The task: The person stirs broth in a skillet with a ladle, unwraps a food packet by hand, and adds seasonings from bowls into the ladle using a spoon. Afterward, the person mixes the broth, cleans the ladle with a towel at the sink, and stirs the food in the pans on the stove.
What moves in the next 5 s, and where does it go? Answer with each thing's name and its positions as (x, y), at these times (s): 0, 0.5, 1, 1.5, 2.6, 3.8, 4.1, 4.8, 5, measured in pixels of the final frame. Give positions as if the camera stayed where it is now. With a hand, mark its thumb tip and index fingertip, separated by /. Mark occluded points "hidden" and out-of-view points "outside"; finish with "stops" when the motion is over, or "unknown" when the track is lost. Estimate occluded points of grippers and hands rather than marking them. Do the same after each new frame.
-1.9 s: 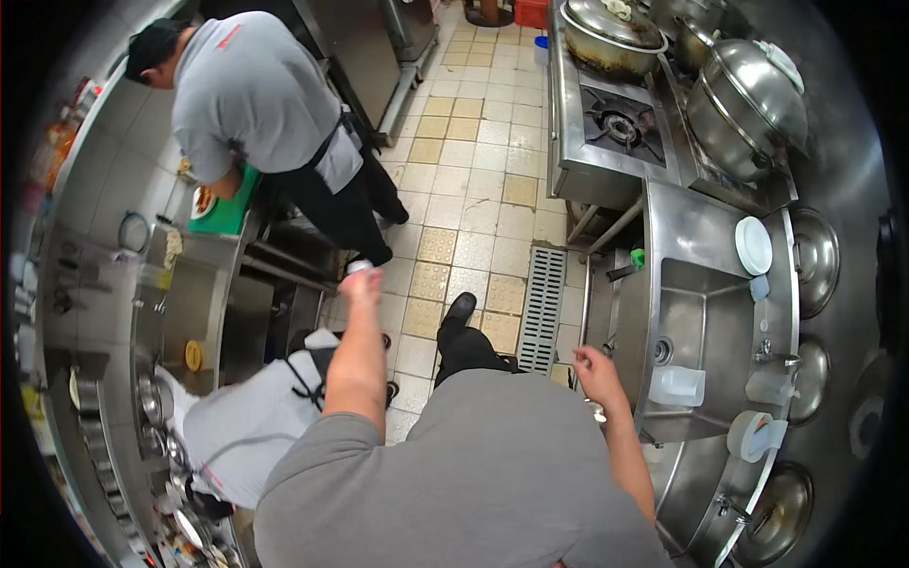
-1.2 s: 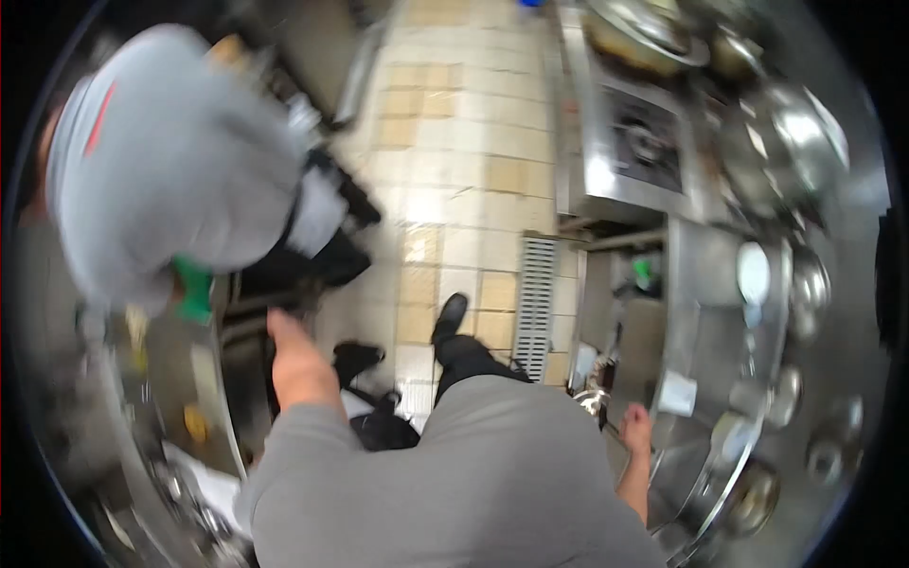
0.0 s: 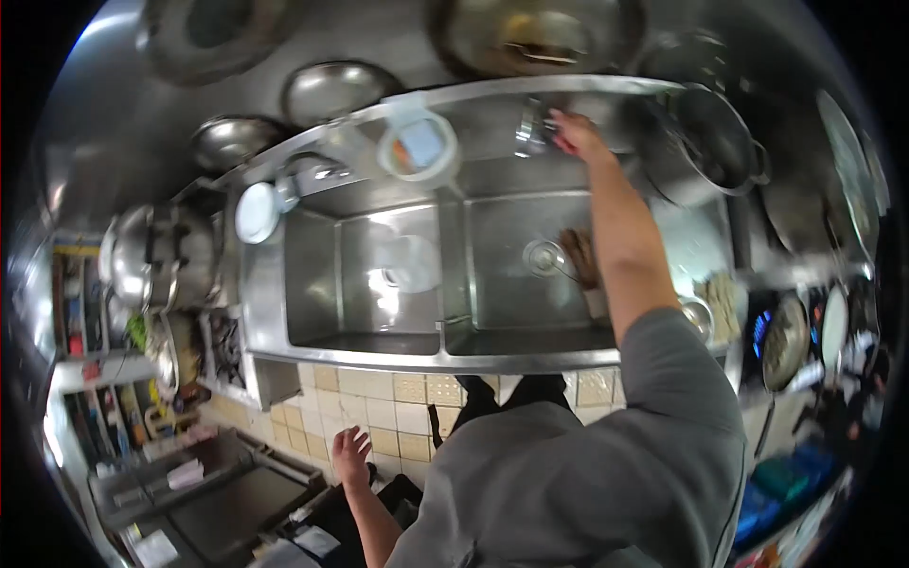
steel ladle with wooden handle: hidden hidden hidden hidden (853, 397) (864, 365) (866, 368) (866, 394) hidden
chrome faucet handle: (551, 128) (553, 127) (553, 127) (565, 128) (699, 263) hidden hidden hidden hidden
left hand: (348, 429)/(350, 426) (468, 315)/(471, 313) (539, 167)/(535, 169) (473, 334)/(464, 313) (655, 434)/(652, 429) (689, 492)/(687, 490) (718, 484)/(715, 483) (721, 475)/(715, 474) (718, 476)/(711, 474)
right hand: (552, 108)/(556, 123) (520, 217)/(520, 210) (516, 175)/(510, 167) (564, 122)/(554, 148) (660, 528)/(655, 531) (845, 371)/(850, 367) (843, 376)/(842, 374) (845, 393)/(848, 385) (850, 402)/(847, 402)

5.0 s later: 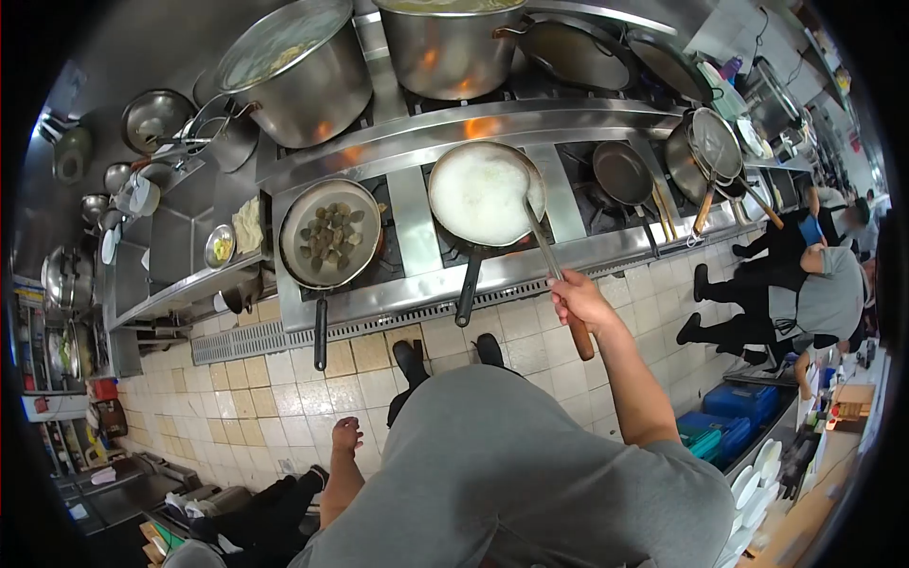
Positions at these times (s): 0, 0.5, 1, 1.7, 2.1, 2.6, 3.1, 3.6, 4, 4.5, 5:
steel ladle with wooden handle: (545, 251) (537, 272) (535, 269) (561, 244) (560, 242) (536, 266) (555, 264) (548, 247) (534, 246) (537, 261) (549, 258)
green leafy vegetable: hidden hidden (472, 209) (472, 209) (472, 209) (472, 209) (482, 191) (475, 191) (478, 196) (482, 204) (488, 188)
left hand: (356, 417)/(356, 416) (361, 420)/(361, 420) (359, 416)/(359, 415) (356, 415)/(357, 415) (357, 418)/(356, 417) (356, 421)/(355, 420) (358, 415)/(358, 415) (356, 412)/(356, 412) (354, 410)/(355, 409) (352, 405)/(352, 405) (343, 402)/(344, 401)
right hand: (551, 277)/(549, 281) (553, 284)/(546, 291) (558, 294)/(542, 296) (569, 289)/(563, 280) (567, 276)/(572, 259) (550, 284)/(537, 284) (566, 289)/(554, 287) (544, 279)/(541, 278) (541, 292)/(541, 280) (540, 295)/(532, 293) (552, 284)/(528, 277)

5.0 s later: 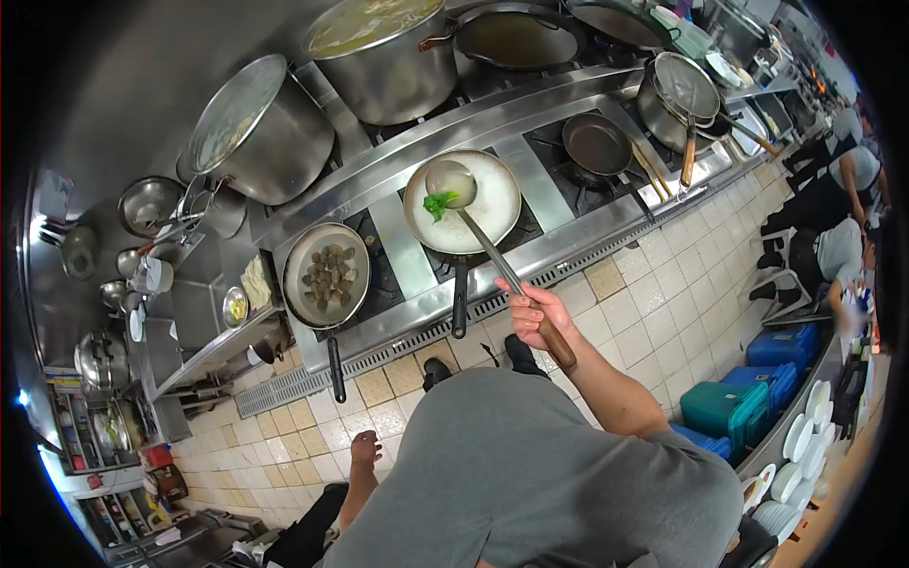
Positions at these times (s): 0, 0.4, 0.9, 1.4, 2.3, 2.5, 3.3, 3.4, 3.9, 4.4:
steel ladle with wooden handle: (500, 261) (508, 250) (521, 273) (668, 383) (821, 427) (805, 410) (531, 237) (536, 241) (533, 258) (540, 248)
green leafy vegetable: (440, 203) (464, 194) (469, 202) (677, 301) (828, 398) (828, 398) hidden hidden hidden hidden
left hand: (373, 428)/(374, 427) (388, 434)/(386, 433) (412, 451)/(408, 445) (435, 400)/(434, 403) (496, 431)/(491, 428) (490, 452)/(488, 450) (403, 462)/(403, 460) (416, 470)/(417, 471) (440, 457)/(439, 456) (417, 434)/(416, 433)
right hand: (526, 281)/(501, 280) (531, 272)/(506, 270) (539, 282)/(508, 284) (672, 406)/(652, 398) (816, 421)/(813, 424) (793, 397)/(791, 400) (551, 271)/(554, 245) (549, 263)/(552, 240) (546, 267)/(538, 272) (558, 275)/(548, 271)

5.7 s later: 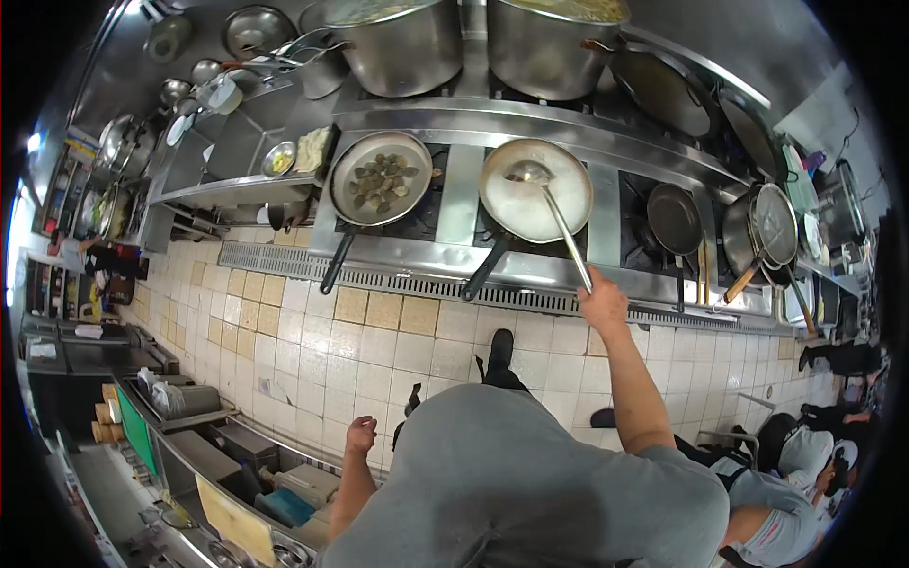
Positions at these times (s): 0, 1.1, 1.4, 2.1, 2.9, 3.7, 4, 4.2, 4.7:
small gold foil food packet: hidden hidden hidden hidden (274, 439) (391, 280) (442, 300) (462, 315) (490, 311)
right hand: (583, 288)/(592, 263) (257, 496)/(252, 493) (322, 446)/(319, 438) (377, 394)/(381, 394) (275, 420)/(273, 423) (404, 276)/(401, 267) (453, 302)/(453, 290) (468, 320)/(471, 308) (489, 317)/(492, 303)

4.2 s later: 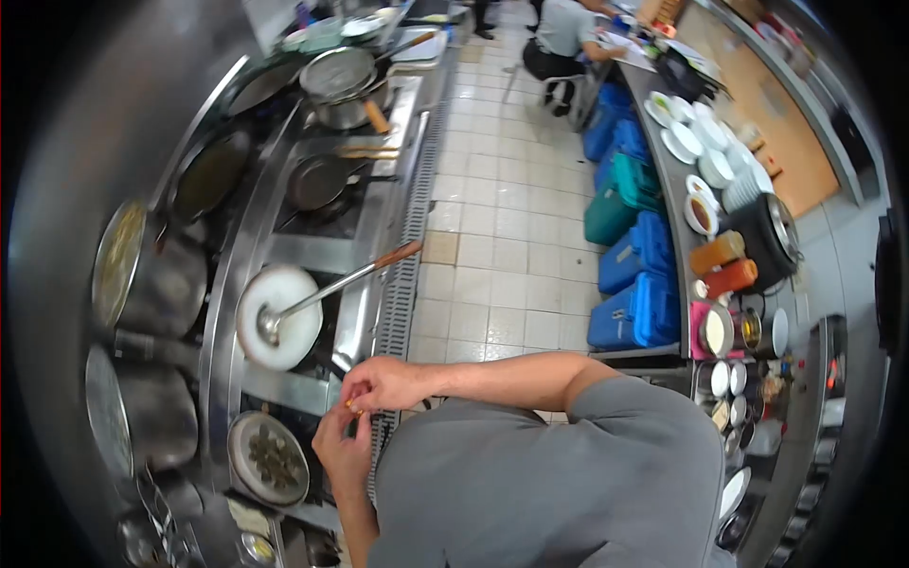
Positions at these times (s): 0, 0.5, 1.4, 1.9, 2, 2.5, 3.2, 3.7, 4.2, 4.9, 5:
small gold foil food packet: (352, 408) (346, 383) (321, 480) (322, 458) (324, 454) (328, 447) (321, 454) (314, 458) (320, 455) (360, 466) (372, 460)
left hand: (364, 412)/(353, 410) (359, 391)/(347, 384) (321, 484)/(321, 481) (322, 461)/(322, 457) (324, 457)/(324, 453) (324, 452)/(326, 447) (309, 468)/(309, 464) (312, 464)/(299, 460) (327, 455)/(308, 452) (348, 467)/(344, 458) (362, 466)/(361, 456)
right hand: (355, 403)/(346, 399) (349, 385)/(339, 381) (323, 477)/(312, 477) (323, 450)/(317, 451) (324, 447)/(320, 446) (324, 436)/(320, 432) (319, 437)/(309, 434) (313, 446)/(312, 442) (327, 450)/(318, 447) (345, 427)/(336, 401) (392, 444)/(381, 426)

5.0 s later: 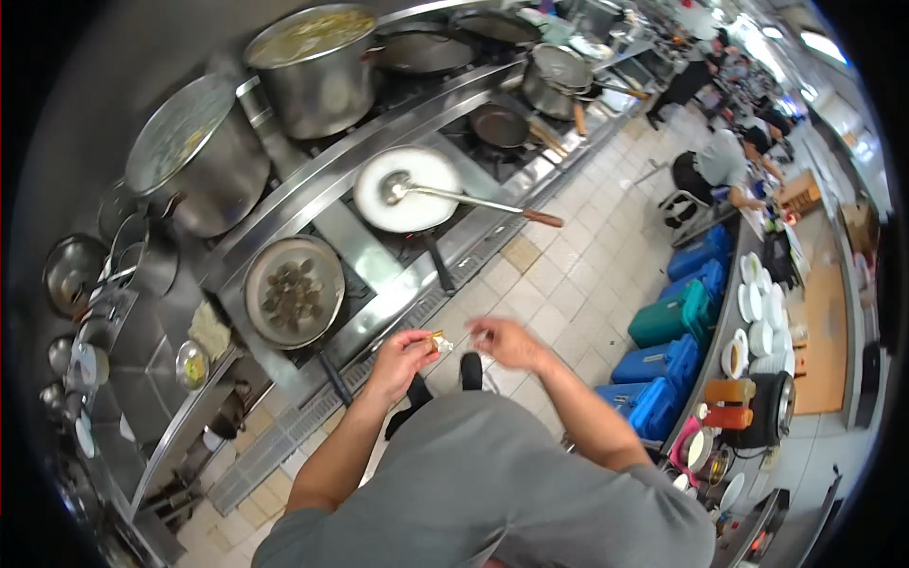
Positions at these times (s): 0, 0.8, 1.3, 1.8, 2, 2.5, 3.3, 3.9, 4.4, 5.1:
steel ladle with wooden handle: (472, 200) (472, 200) (472, 200) (472, 200) (472, 200) (465, 199) (644, 267) (696, 340) (662, 303) (473, 203)
metal seasoning spoon: hidden hidden (663, 511) (663, 511) (663, 511) (663, 511) (663, 511) (694, 527) (698, 469) (680, 291)
left hand: (427, 342)/(431, 333) (687, 484)/(688, 482) (675, 463)/(673, 466) (609, 350)/(605, 349) (542, 261)/(528, 271) (537, 204)/(541, 209) (681, 283)/(678, 290) (729, 353)/(725, 360) (676, 335)/(683, 316) (526, 243)/(517, 234)
right hand: (472, 340)/(469, 319) (728, 536)/(735, 530) unknown

